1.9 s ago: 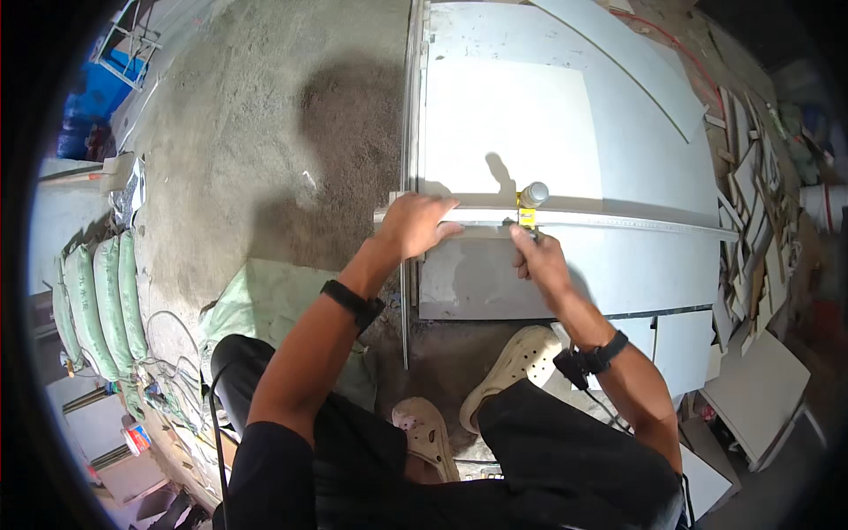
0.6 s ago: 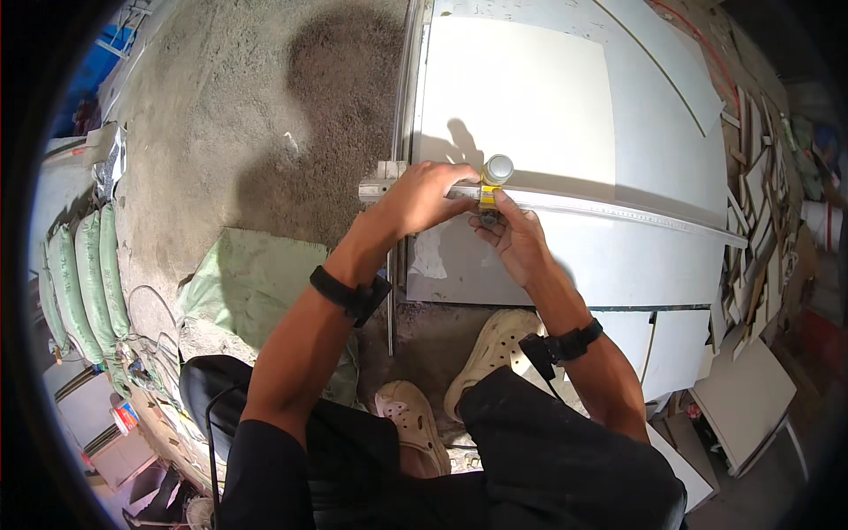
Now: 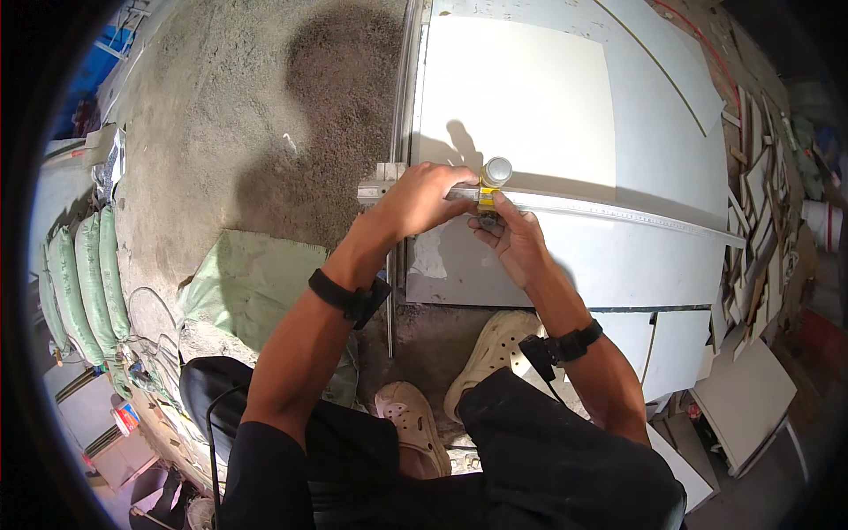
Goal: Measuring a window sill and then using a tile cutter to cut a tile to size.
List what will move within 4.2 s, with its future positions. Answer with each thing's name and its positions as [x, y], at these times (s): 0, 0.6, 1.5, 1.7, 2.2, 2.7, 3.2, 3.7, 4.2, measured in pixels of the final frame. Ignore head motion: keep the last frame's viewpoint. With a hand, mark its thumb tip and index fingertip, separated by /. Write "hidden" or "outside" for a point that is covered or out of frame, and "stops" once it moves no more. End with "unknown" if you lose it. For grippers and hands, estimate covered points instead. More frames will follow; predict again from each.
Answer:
right hand: [502, 195]/[481, 202] [501, 197]/[480, 202] [503, 200]/[484, 212] [495, 209]/[483, 228] [504, 207]/[473, 225] [503, 208]/[477, 227] [493, 207]/[473, 233] [502, 209]/[475, 225] [493, 215]/[472, 240]

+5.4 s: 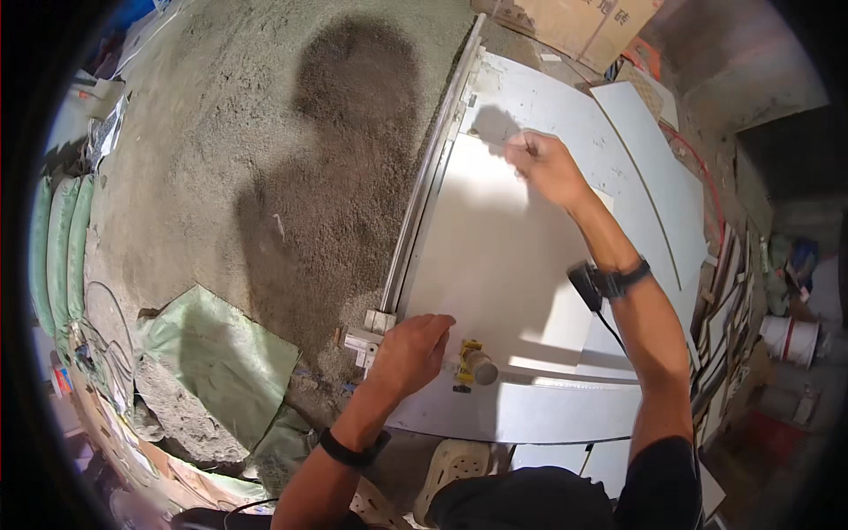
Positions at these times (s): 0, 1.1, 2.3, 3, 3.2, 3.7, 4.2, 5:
tile cutter's metal ruler arm: [533, 376] [529, 377] [525, 375] [526, 377] [525, 377] [520, 375] [517, 368] [508, 373]
left hand: [442, 336]/[448, 322] [447, 332]/[444, 326] [448, 331]/[444, 329] [449, 330]/[444, 330] [447, 331]/[441, 330] [448, 332]/[446, 326] [445, 328]/[445, 320] [438, 369]/[451, 346]
right hand: [511, 155]/[511, 156] [503, 153]/[514, 145] [484, 128]/[477, 126] [476, 133]/[473, 127] [530, 162]/[537, 155] [595, 247]/[607, 265] [590, 261]/[606, 266] [463, 373]/[447, 398]

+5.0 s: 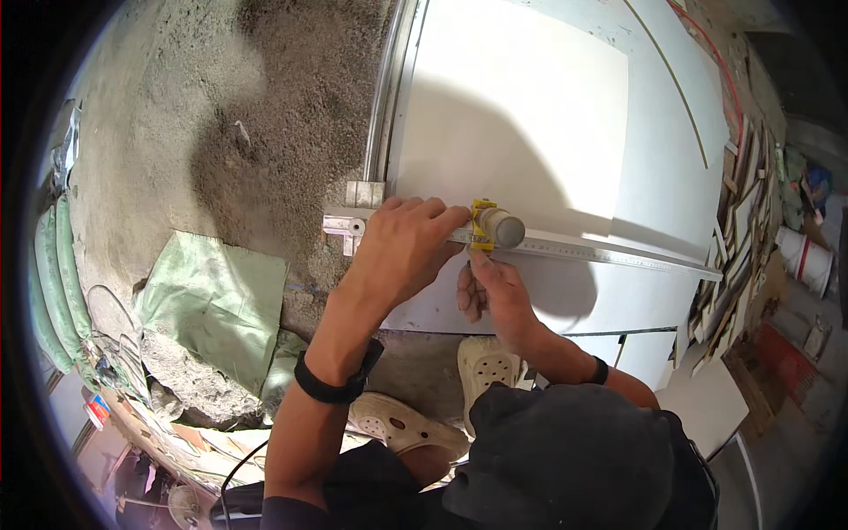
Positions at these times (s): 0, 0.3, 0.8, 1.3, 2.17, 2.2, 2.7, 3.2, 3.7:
right hand: [480, 251]/[463, 286] [481, 253]/[464, 288] [487, 253]/[457, 279] [488, 249]/[469, 258] [490, 247]/[474, 240] stops

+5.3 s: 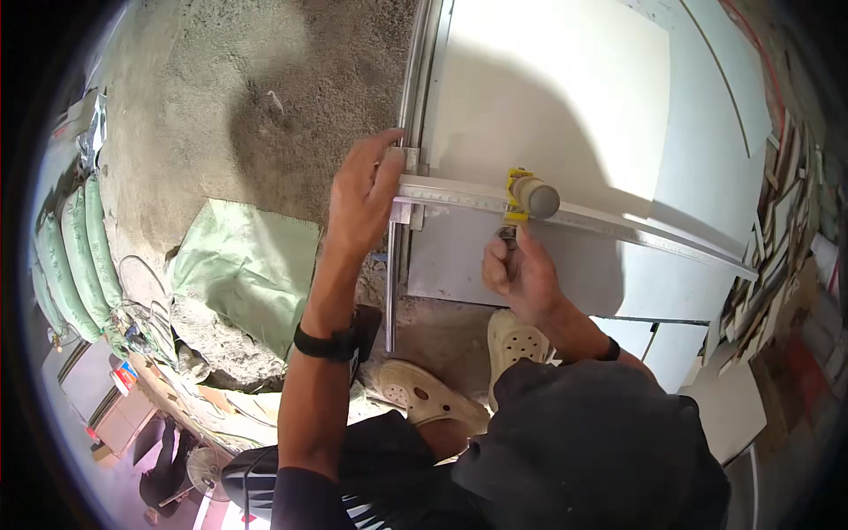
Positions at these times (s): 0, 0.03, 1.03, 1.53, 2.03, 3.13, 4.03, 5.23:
tile cutter's metal ruler arm: [572, 219] [574, 217] [583, 215] [551, 223] [565, 212] outside outside [573, 139]
yellow scoring head with round knob: [525, 199] [526, 197] [527, 202] [527, 202] [518, 195] outside outside [536, 111]
left hand: [393, 156]/[394, 136] [395, 155]/[396, 135] [403, 164]/[392, 138] [419, 156]/[404, 129] [402, 152]/[384, 129] outside outside [387, 82]/[392, 75]
right hand: [519, 224]/[498, 257] [523, 224]/[500, 256] [638, 259]/[639, 245] [604, 247]/[603, 230] [539, 220]/[547, 192] outside outside [504, 143]/[528, 128]

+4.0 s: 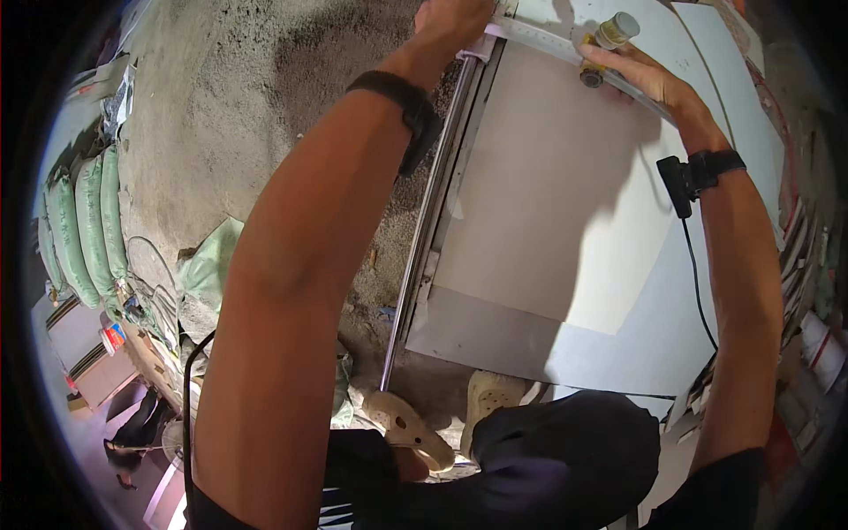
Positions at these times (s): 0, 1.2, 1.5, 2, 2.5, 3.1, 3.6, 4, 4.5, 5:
tile cutter's metal ruler arm: [629, 85] [576, 255] [552, 335] [582, 330] [669, 72] [681, 57] stops
yellow scoring head with round knob: [602, 45] [546, 249] [500, 331] [507, 329] [602, 17] outside stops
left hand: outside [420, 174]/[425, 160] [392, 269]/[398, 250] [402, 238]/[399, 211] [463, 269]/[459, 230] [452, 264]/[456, 230] [434, 245]/[428, 202] [426, 243]/[427, 201] [424, 243]/[428, 200] [411, 232]/[412, 191]
right hand: [585, 51]/[589, 57] [514, 251]/[540, 228] [481, 328]/[510, 302] [525, 331]/[550, 292] [633, 65]/[635, 47] [672, 322]/[684, 311] [513, 444]/[516, 442] [451, 445]/[454, 441] [465, 425]/[468, 422] [439, 442]/[441, 440]

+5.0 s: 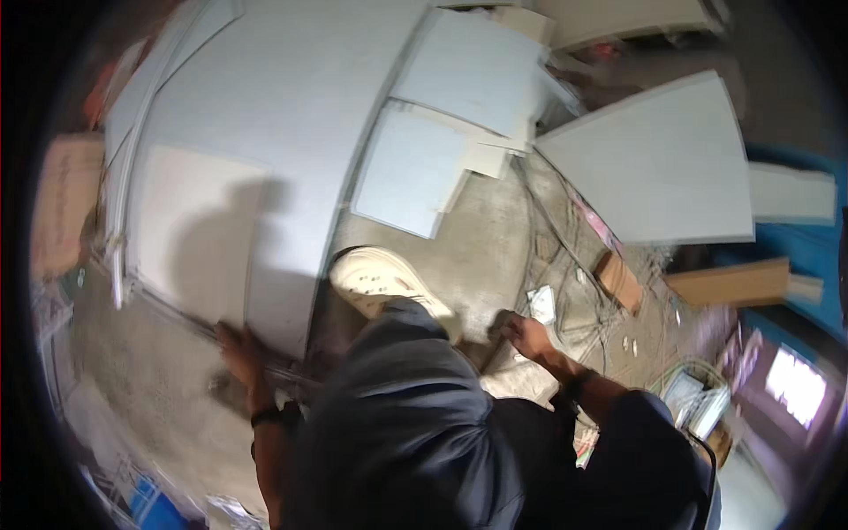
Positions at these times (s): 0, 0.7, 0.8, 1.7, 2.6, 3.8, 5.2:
left hand: [266, 319]/[242, 315] [271, 317]/[241, 313] [275, 315]/[242, 312] [273, 293]/[244, 300] [336, 319]/[314, 323] [350, 519]/[329, 496] outside
right hand: [521, 329]/[525, 325] [380, 239]/[378, 231] [355, 233]/[351, 224] [280, 169]/[251, 167] [286, 166]/[260, 158] [680, 401]/[683, 399] [717, 443]/[711, 442]

